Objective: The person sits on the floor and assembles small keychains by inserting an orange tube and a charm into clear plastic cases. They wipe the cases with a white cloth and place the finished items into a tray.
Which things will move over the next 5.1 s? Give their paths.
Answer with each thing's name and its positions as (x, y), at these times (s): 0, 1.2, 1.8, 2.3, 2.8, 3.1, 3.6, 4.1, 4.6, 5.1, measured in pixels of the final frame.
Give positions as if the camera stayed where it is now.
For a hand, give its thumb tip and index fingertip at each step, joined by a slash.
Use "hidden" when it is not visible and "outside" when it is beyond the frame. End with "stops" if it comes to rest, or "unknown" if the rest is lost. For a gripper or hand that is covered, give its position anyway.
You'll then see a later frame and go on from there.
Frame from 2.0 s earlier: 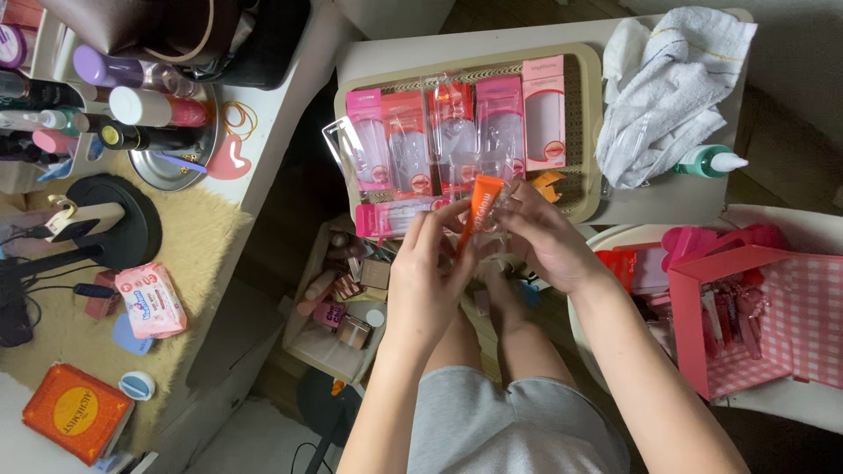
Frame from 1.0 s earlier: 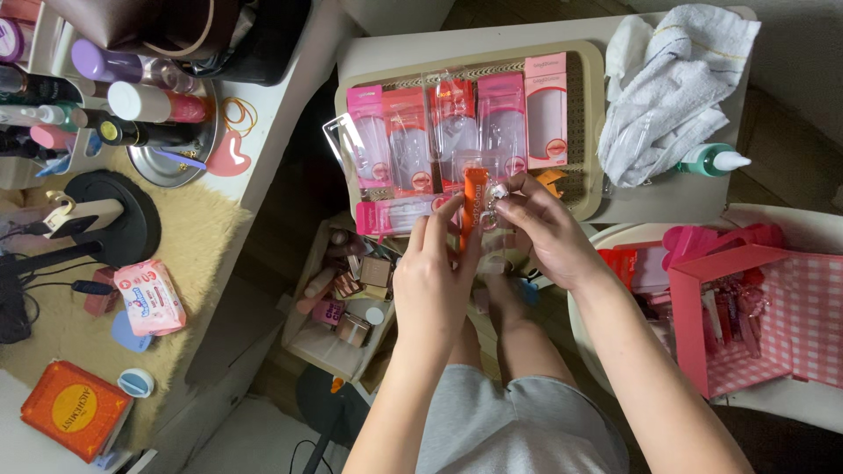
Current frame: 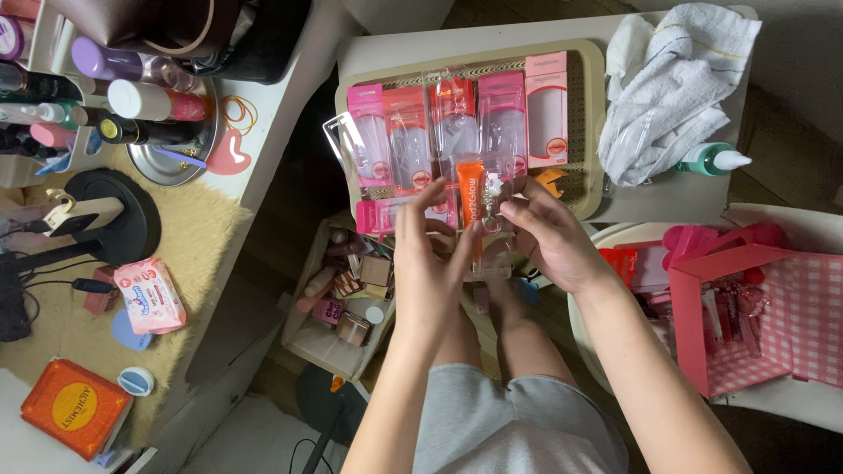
orange lip gloss tube: (472, 207) (471, 230) (457, 257) (439, 255) (428, 256) (422, 254) (428, 253) stops
clear plastic case: (483, 215) (478, 226) (466, 259) (450, 256) (438, 261) (435, 257) (438, 257) stops
beaded keychain charm: (491, 200) (480, 209) (470, 240) (458, 239) (442, 240) (442, 240) (445, 237) stops
left hand: (476, 228)/(440, 183) (479, 224)/(465, 203) (466, 254)/(452, 234) (445, 251)/(433, 235) (430, 250)/(421, 238) (423, 247)/(417, 232) (430, 247)/(428, 227) stops
right hand: (509, 204)/(494, 188) (484, 207)/(489, 189) (471, 239)/(479, 227) (463, 247)/(466, 232) (453, 252)/(452, 240) (461, 249)/(457, 239) (457, 246)/(462, 225) (464, 237)/(463, 221) (455, 244)/(461, 216) (470, 232)/(464, 216)

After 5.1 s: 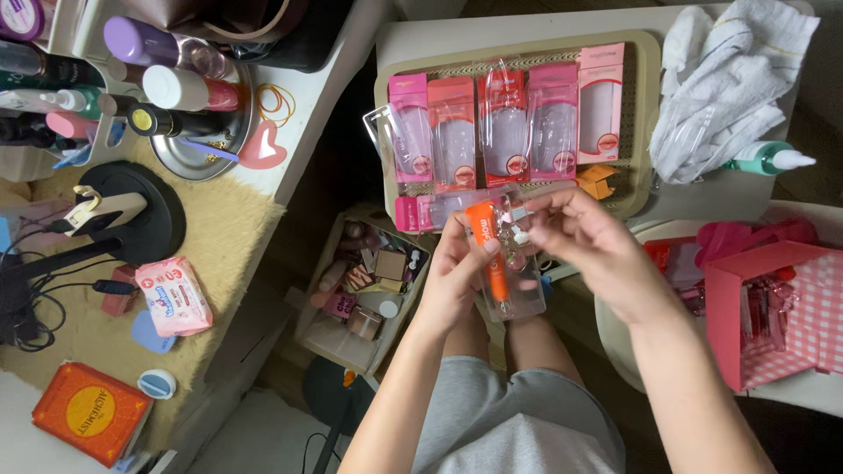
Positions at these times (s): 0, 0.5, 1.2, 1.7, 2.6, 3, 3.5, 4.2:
orange lip gloss tube: (491, 250) (497, 248) (510, 241) (505, 242) stops
clear plastic case: (504, 254) (511, 251) (522, 238) (517, 242) stops
beaded keychain charm: (515, 234) (520, 232) (528, 221) stops
left hand: (490, 246)/(488, 222) (498, 241)/(494, 217) (518, 242)/(500, 222) (510, 234)/(502, 211) stops
right hand: (539, 233)/(531, 216) (538, 239)/(537, 212) (537, 223)/(547, 213) (543, 221)/(542, 218) (548, 222)/(545, 214) (543, 239)/(544, 205) (546, 227)/(546, 209) (539, 227)/(529, 203)

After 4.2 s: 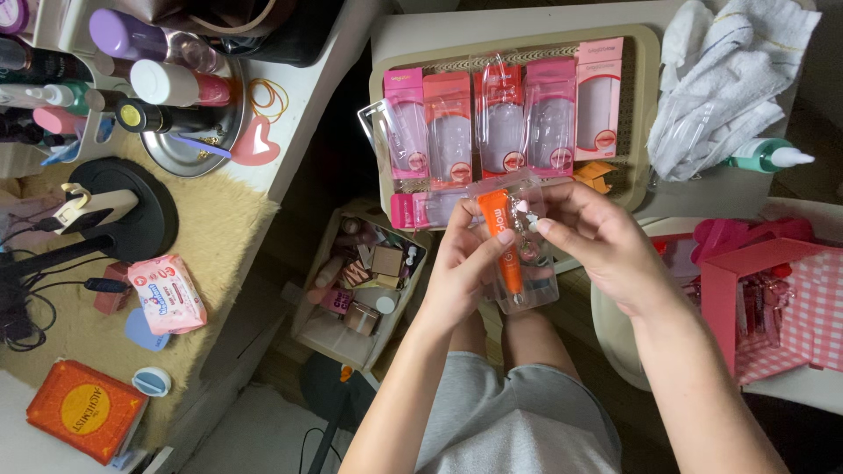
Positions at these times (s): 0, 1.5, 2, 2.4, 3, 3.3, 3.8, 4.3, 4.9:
left hand: (506, 237)/(499, 208) (506, 239)/(505, 216) (503, 238)/(511, 215) (486, 240)/(505, 210) (501, 243)/(507, 221) (497, 242)/(502, 219) stops
right hand: (541, 227)/(531, 201) (532, 232)/(535, 194) (528, 230)/(529, 199) (551, 225)/(529, 207) (541, 223)/(533, 200) (547, 234)/(535, 197) (534, 234)/(531, 197) (539, 231)/(531, 193) (530, 258)/(534, 203)

